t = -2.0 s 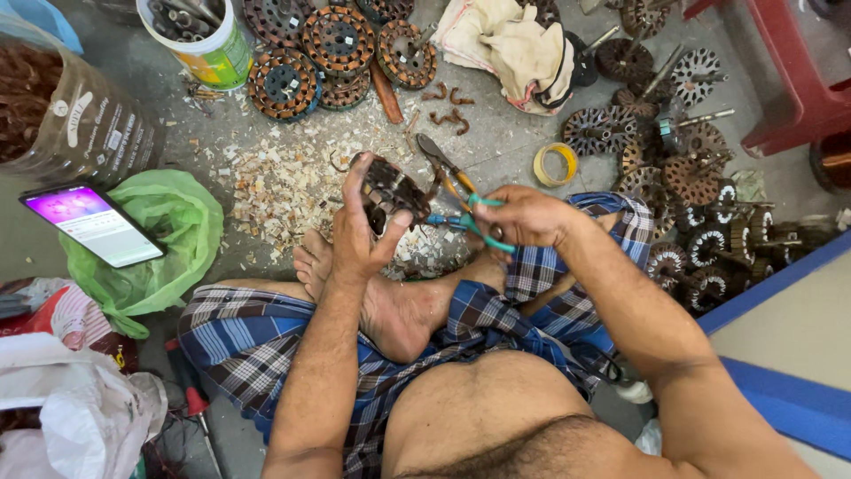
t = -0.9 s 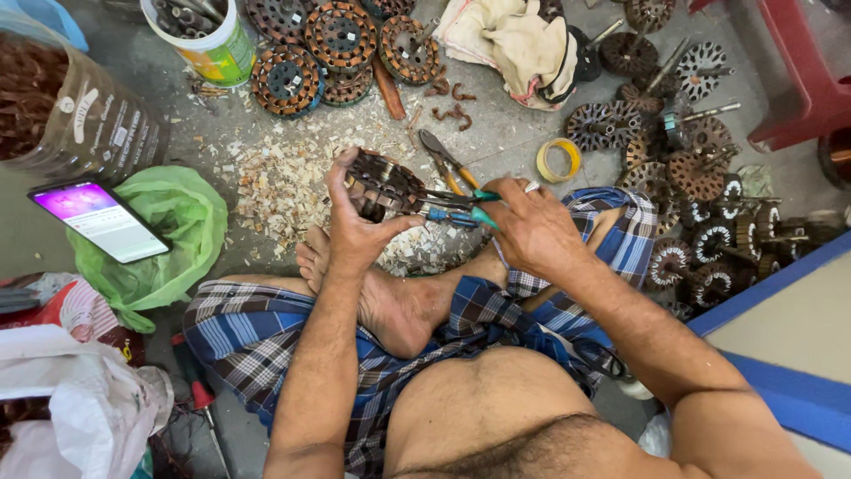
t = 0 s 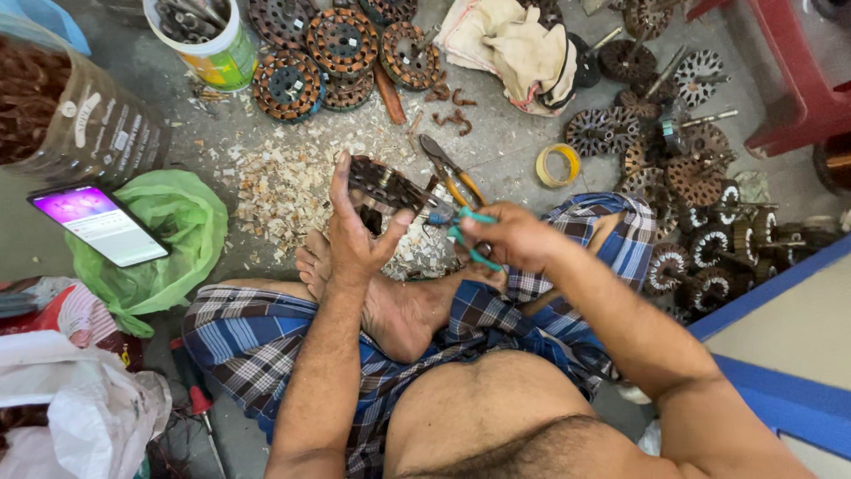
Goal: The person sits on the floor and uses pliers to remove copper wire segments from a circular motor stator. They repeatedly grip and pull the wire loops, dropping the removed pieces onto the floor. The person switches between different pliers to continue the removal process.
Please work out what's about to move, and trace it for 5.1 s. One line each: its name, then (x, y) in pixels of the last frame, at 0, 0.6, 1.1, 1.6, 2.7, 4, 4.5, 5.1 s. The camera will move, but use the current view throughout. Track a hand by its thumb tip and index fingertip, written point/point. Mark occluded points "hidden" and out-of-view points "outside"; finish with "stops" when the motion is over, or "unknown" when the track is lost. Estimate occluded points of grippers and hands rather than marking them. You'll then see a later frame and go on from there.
dark round motor stator with shaft: (384, 186) (367, 183) (373, 187) (370, 187) (371, 182) (399, 197) (375, 187) (378, 192)
teal-handled needle-nose pliers: (459, 220) (499, 137) (458, 201) (453, 224) (494, 135) (484, 212) (499, 133) (462, 214)
left hand: (410, 212)/(341, 157) (406, 204)/(324, 149) (412, 215)/(336, 159) (411, 214)/(339, 159) (407, 214)/(330, 148) (436, 235)/(375, 170) (411, 219)/(331, 150) (418, 228)/(347, 161)
right hand: (464, 221)/(459, 236) (510, 163)/(511, 146) (479, 225)/(478, 208) (448, 243)/(459, 241) (501, 160)/(506, 146) (490, 206)/(490, 224) (507, 155)/(512, 143) (472, 240)/(481, 227)

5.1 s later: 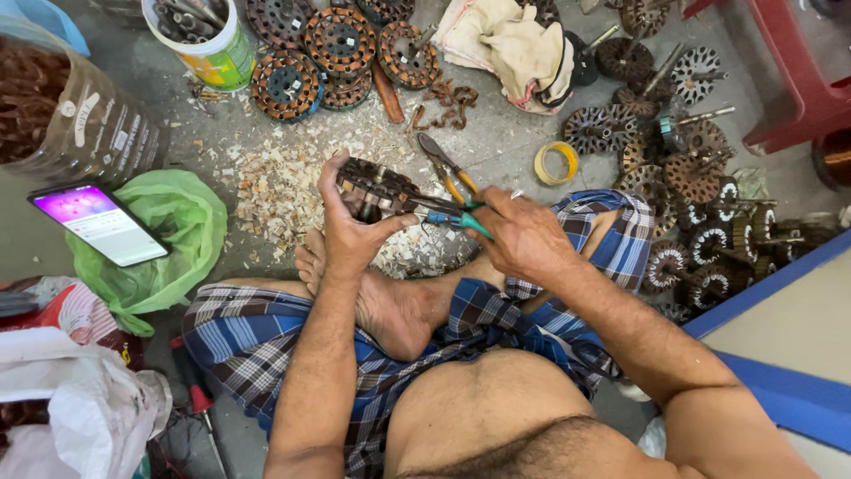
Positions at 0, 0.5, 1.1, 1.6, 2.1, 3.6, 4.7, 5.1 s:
teal-handled needle-nose pliers: (460, 210) (459, 218) (494, 126) (461, 202) (460, 223) (469, 205) (473, 206) (485, 128)
left hand: (416, 224)/(346, 156) (421, 220)/(341, 157) (399, 209)/(340, 150) (413, 216)/(357, 161) (420, 218)/(365, 162) (413, 211)/(364, 161) (423, 212)/(365, 150) (408, 207)/(344, 146)
right hand: (470, 235)/(479, 223) (459, 229)/(468, 240) (502, 148)/(506, 137) (478, 231)/(482, 213) (458, 246)/(471, 236) (479, 233)/(481, 215) (485, 199)/(480, 216) (496, 161)/(499, 145)

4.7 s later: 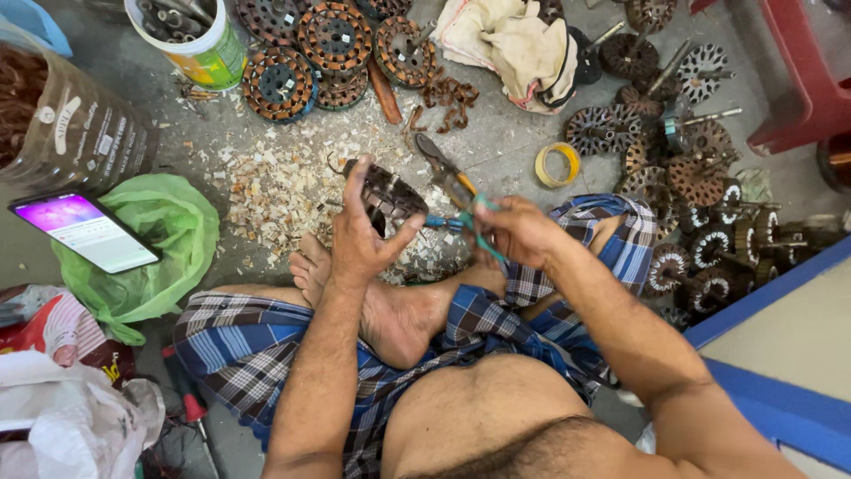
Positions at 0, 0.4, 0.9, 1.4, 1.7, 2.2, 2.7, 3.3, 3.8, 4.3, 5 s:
dark round motor stator with shaft: (390, 197) (378, 191) (382, 199) (383, 205) (391, 208) (345, 189) (287, 212) (286, 223) (327, 203) (349, 206) (349, 204)
teal-handled needle-nose pliers: (472, 216) (487, 125) (471, 230) (461, 251) (477, 223) (475, 146) (453, 229) stops
yellow-handled pliers: (443, 162) (443, 162) (443, 162) (443, 162) (443, 162) (443, 162) (372, 178) (371, 192) (359, 285) (343, 326) (381, 272)
left hand: (421, 221)/(362, 160) (406, 216)/(341, 155) (414, 229)/(355, 168) (406, 232)/(355, 172) (380, 217)/(359, 173) (327, 187)/(311, 164) (287, 228)/(256, 215) (294, 232)/(271, 212) (329, 213)/(315, 196) (354, 218)/(340, 196) (357, 212)/(337, 190)
right hand: (484, 206)/(478, 223) (495, 166)/(498, 149) (479, 242)/(481, 224) (452, 253)/(469, 244) (482, 213)/(476, 232) (478, 168)/(492, 157) (389, 202)/(392, 187) (376, 197)/(388, 205) (415, 261)/(397, 233) (421, 270)/(402, 249) (409, 260)/(429, 261)

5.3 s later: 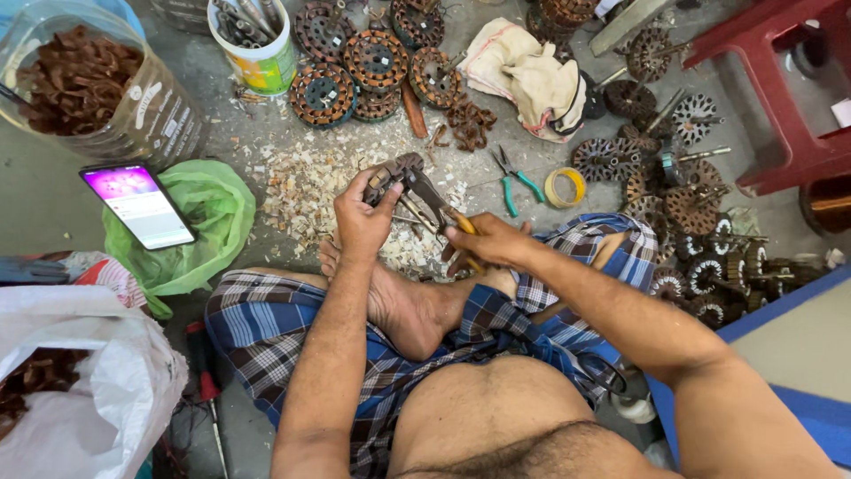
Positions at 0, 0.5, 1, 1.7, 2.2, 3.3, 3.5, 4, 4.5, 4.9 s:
dark round motor stator with shaft: (394, 177) (398, 184) (404, 192) (391, 178) (396, 183) (394, 182) (392, 183) (400, 189) stops
left hand: (399, 187)/(384, 170) (403, 194)/(394, 171) (409, 200)/(403, 175) (397, 188)/(384, 169) (405, 196)/(395, 172) (400, 194)/(389, 173) (400, 195)/(388, 173) (409, 200)/(399, 174) (414, 206)/(408, 182) (412, 205)/(402, 180)
right hand: (446, 233)/(447, 254) (454, 245)/(439, 225) (454, 242)/(462, 262) (454, 242)/(444, 258) (466, 240)/(444, 228) (455, 244)/(469, 250) (459, 244)/(450, 260) (468, 249)/(447, 231) (471, 247)/(468, 231) (450, 255)/(465, 276)

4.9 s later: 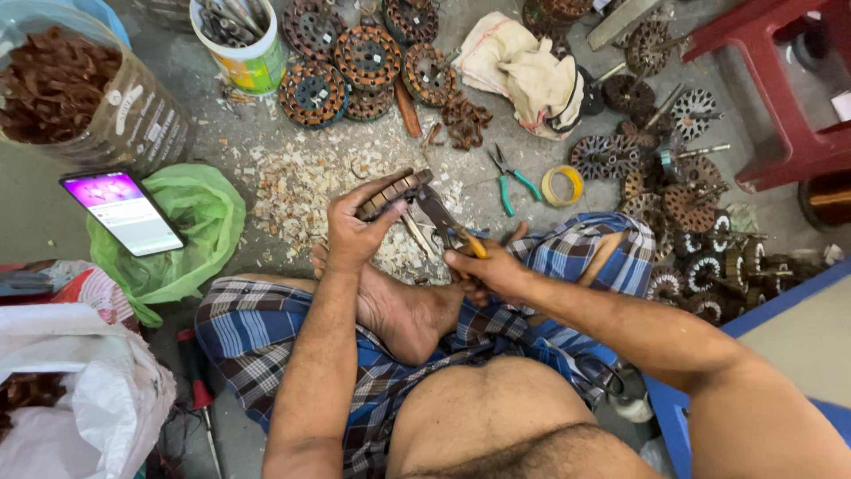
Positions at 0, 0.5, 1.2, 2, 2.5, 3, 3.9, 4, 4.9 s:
dark round motor stator with shaft: (395, 194) (386, 183) (391, 191) (387, 182) (395, 192) (401, 193) (389, 189) (390, 191) (382, 181)
left hand: (406, 205)/(396, 181) (395, 196)/(381, 171) (404, 202)/(394, 176) (395, 196)/(382, 172) (405, 205)/(397, 179) (410, 211)/(402, 176) (399, 201)/(389, 174) (402, 203)/(391, 177) (393, 191)/(377, 170)
right hand: (446, 255)/(462, 276) (460, 245)/(443, 252) (461, 241)/(454, 246) (461, 249)/(443, 252) (468, 249)/(447, 242) (464, 242)/(467, 267) (463, 248)/(442, 241) (464, 248)/(444, 241) (447, 234)/(455, 238)

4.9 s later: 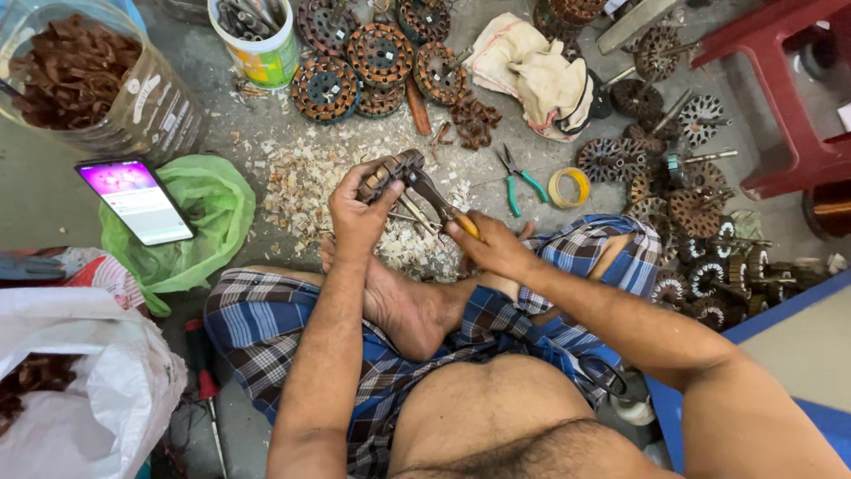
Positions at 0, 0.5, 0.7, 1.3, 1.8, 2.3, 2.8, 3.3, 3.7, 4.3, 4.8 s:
dark round motor stator with shaft: (391, 174) (402, 181) (404, 183) (395, 189) (397, 182) (403, 186) (410, 188) (396, 180) (403, 184) (403, 187) (398, 179)
yellow-handled pliers: (443, 209) (448, 213) (449, 215) (449, 221) (446, 214) (453, 217) (458, 217) (449, 211) (453, 216) (449, 221) (447, 220)
left hand: (401, 185)/(387, 164) (412, 193)/(404, 167) (413, 196)/(407, 170) (409, 198)/(400, 173) (407, 196)/(398, 174) (414, 197)/(408, 171) (423, 207)/(415, 174) (406, 192)/(395, 170) (415, 197)/(406, 173) (415, 200)/(406, 176) (408, 189)/(397, 168)
right hand: (453, 230)/(461, 235) (463, 244)/(445, 234) (465, 244)/(450, 238) (446, 250)/(463, 266) (461, 241)/(449, 246) (469, 246)/(453, 243) (469, 242)/(467, 266) (468, 239)/(454, 251) (473, 244)/(451, 243) (445, 254)/(463, 264) (460, 250)/(444, 253)

